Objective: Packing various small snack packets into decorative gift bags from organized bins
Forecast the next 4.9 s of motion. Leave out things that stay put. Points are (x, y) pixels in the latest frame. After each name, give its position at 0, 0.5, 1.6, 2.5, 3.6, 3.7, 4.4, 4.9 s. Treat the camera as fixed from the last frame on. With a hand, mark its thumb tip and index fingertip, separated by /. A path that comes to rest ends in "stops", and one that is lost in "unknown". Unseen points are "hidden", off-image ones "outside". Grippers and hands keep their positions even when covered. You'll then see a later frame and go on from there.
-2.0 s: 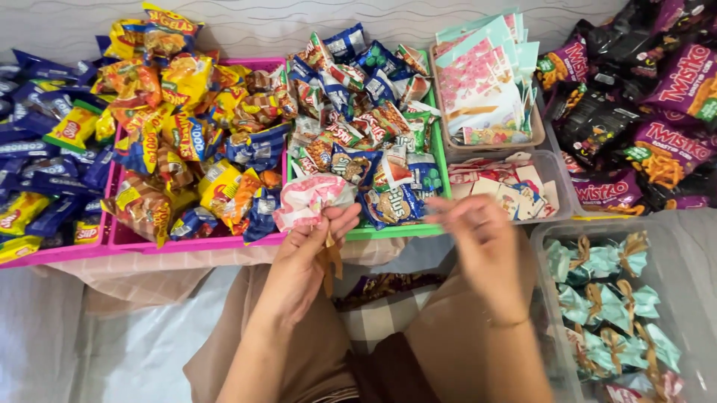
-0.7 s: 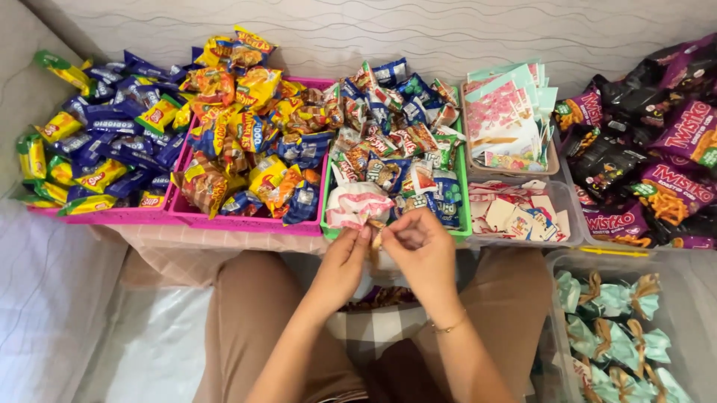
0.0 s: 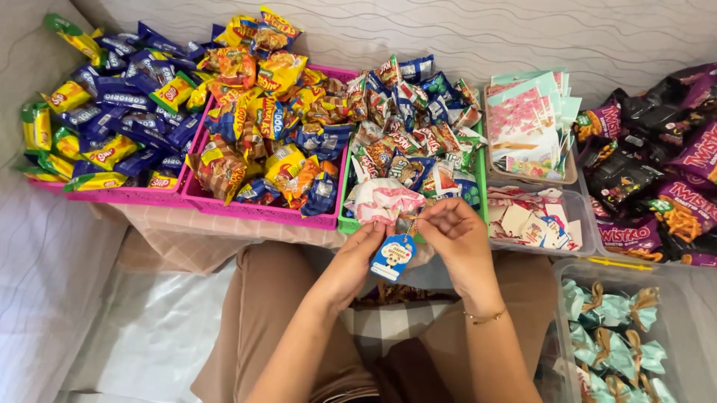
pink floral gift bag with gold ribbon: (387, 210) (386, 210) (386, 198) (388, 192) (395, 188) stops
blue and white gift tag: (393, 256) (395, 249) (395, 218) (396, 224) (397, 227) (396, 225) (403, 217) (413, 213)
left hand: (379, 220)/(391, 235) (372, 217)/(385, 229) (380, 217)/(384, 227) (401, 203)/(398, 197) (399, 201)/(394, 204) (404, 207)/(396, 205) (397, 198)/(382, 195) (374, 192)/(360, 181)
right hand: (417, 224)/(430, 213) (412, 228)/(416, 216) (428, 203)/(412, 203) (405, 190)/(420, 182) (407, 207)/(404, 202) (405, 217)/(407, 211) (416, 192)/(417, 190) (419, 190)/(422, 185)

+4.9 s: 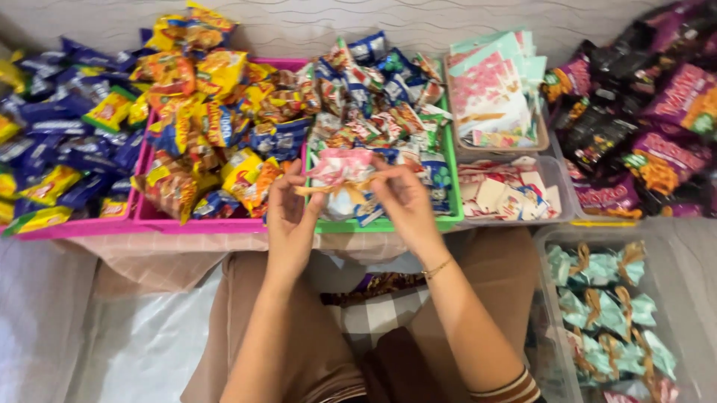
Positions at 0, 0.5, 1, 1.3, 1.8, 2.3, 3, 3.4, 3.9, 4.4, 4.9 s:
pink floral gift bag with gold ribbon: (342, 182) (429, 216) outside outside outside outside (640, 395) (640, 401) (651, 389) (647, 378) (649, 394)
blue and white gift tag: (369, 209) (426, 256) outside outside outside outside outside outside hidden hidden hidden
left hand: (323, 193)/(306, 184) (404, 246)/(387, 207) (303, 257)/(285, 229) (253, 291)/(239, 262) (252, 314)/(244, 293) (347, 241)/(360, 237) (301, 292)/(292, 275) (305, 295)/(298, 279) (309, 301)/(302, 281) (315, 297)/(310, 280) (303, 304)/(295, 288)
right hand: (372, 184)/(375, 178) (416, 237)/(438, 199) outside outside outside outside outside/(646, 373) (632, 366)/(649, 382) (589, 377)/(608, 381) (599, 389)/(587, 378) (587, 400)/(585, 387)

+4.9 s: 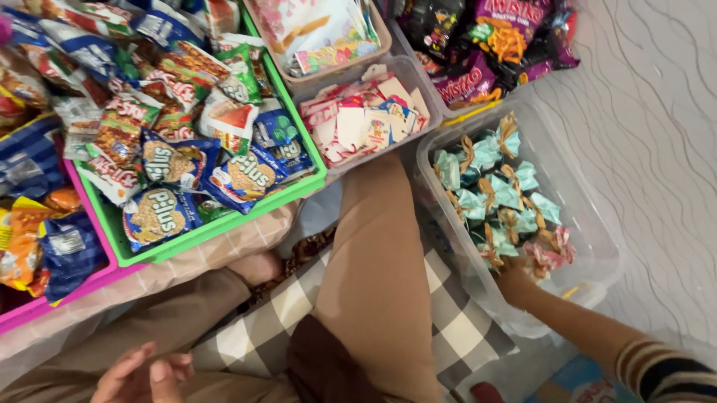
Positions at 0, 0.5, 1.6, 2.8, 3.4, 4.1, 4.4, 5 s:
pink floral gift bag with gold ribbon: (541, 255) (538, 288) hidden hidden hidden hidden hidden hidden
pink floral gift bag with gold ribbon: (319, 28) (319, 28) outside outside outside outside outside outside
left hand: (160, 370)/(140, 356) (221, 330)/(211, 315) (231, 247)/(232, 222) outside outside outside outside outside
right hand: (498, 281)/(495, 270) (535, 272)/(518, 280) outside outside outside outside outside outside

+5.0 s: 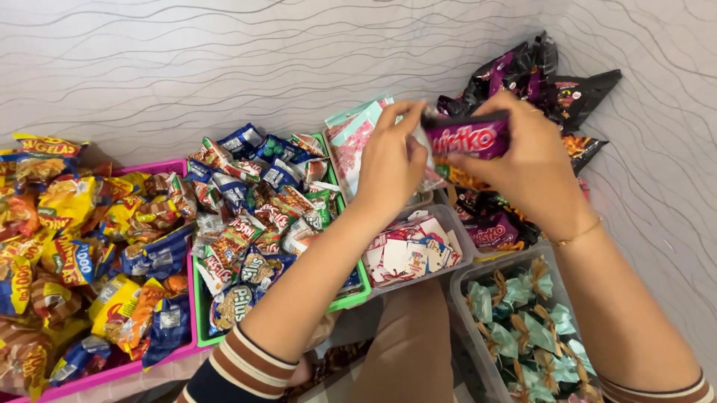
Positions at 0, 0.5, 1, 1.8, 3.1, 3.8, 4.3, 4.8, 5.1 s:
pink floral gift bag with gold ribbon: (423, 157) (380, 120) (354, 158) (339, 232) (200, 316) (194, 298) (190, 290) (145, 293) (137, 299)
purple Twistko snack packet: (468, 143) (458, 148) (430, 174) (411, 228) hidden hidden hidden hidden hidden
red and white snack packet: (299, 237) (299, 237) (299, 237) (299, 237) hidden hidden (229, 229) hidden hidden
left hand: (413, 152)/(428, 107) (408, 177)/(409, 120) (403, 186)/(398, 158) (393, 223)/(391, 218) (179, 369)/(180, 364) (161, 317)/(158, 296) (167, 312)/(158, 269) (152, 328)/(137, 275) (150, 341)/(136, 282)
right hand: (456, 164)/(478, 124) (429, 152)/(463, 137) (401, 184)/(443, 164) (396, 254)/(410, 223) (231, 287)/(227, 283) (296, 257)/(287, 217) (232, 269)/(205, 229) (192, 322)/(187, 323) (201, 325)/(201, 325)

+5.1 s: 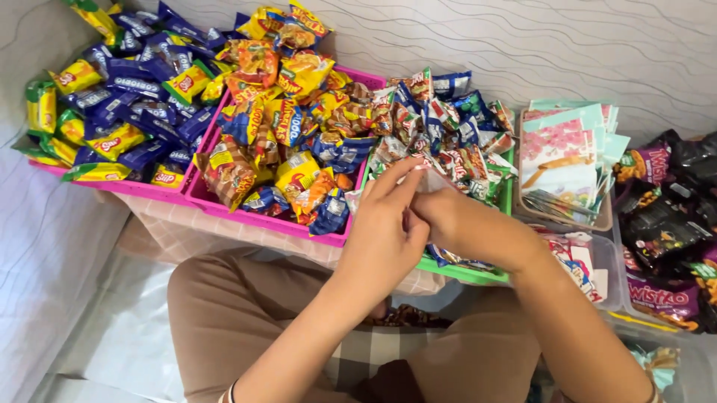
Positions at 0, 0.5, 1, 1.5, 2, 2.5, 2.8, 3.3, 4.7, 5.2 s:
pink floral gift bag with gold ribbon: (420, 185) (318, 136) (277, 121) (412, 103) (478, 187) (477, 199) (469, 223) (469, 198) (443, 208) (426, 186)
orange and yellow snack packet: (315, 195) (315, 195) (302, 203) (466, 140) (544, 132) (574, 164) (486, 189) (450, 206) hidden hidden
left hand: (412, 222)/(426, 171) (292, 145)/(289, 75) (252, 114)/(243, 47) (359, 129)/(353, 43) (466, 190)/(471, 126) (465, 207)/(476, 147) (458, 214)/(465, 157) (457, 229)/(482, 176) (430, 249)/(455, 195) (412, 229)/(434, 168)
right hand: (427, 232)/(420, 231) (375, 173)/(364, 157) (313, 201)/(308, 190) (493, 126)/(500, 124) (611, 137)/(653, 154) (643, 181)/(674, 212) (521, 204)/(540, 236) (466, 229)/(474, 222) (421, 248)/(413, 241) (428, 227)/(422, 219)

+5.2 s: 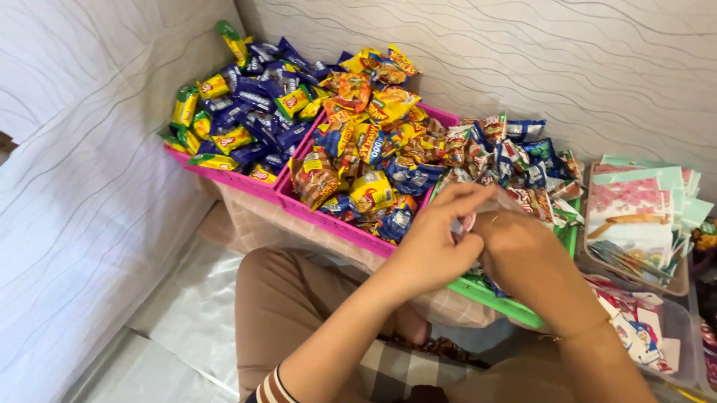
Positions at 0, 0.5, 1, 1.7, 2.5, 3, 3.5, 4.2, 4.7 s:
pink floral gift bag with gold ribbon: (487, 209) (308, 89) (239, 65) (334, 81) (514, 220) (533, 254) (526, 265) (511, 218) (485, 220)
yellow and green Siip packet: (213, 162) (213, 162) (221, 165) (396, 122) (484, 205) (540, 257) (545, 265) hidden hidden
left hand: (470, 243)/(497, 191) (289, 89)/(286, 36) (201, 56)/(203, 13) (312, 94)/(329, 43) (499, 248)/(540, 201) (514, 272)/(558, 220) (501, 265)/(549, 215) (488, 213)/(499, 204) (464, 193)/(472, 189)
right hand: (483, 250)/(478, 242) (352, 177)/(341, 167) (233, 197)/(222, 174) (414, 178)/(432, 143) (506, 248)/(524, 223) (554, 279)/(527, 277) (527, 269)/(534, 250) (556, 226)/(561, 213) (527, 235)/(527, 218)

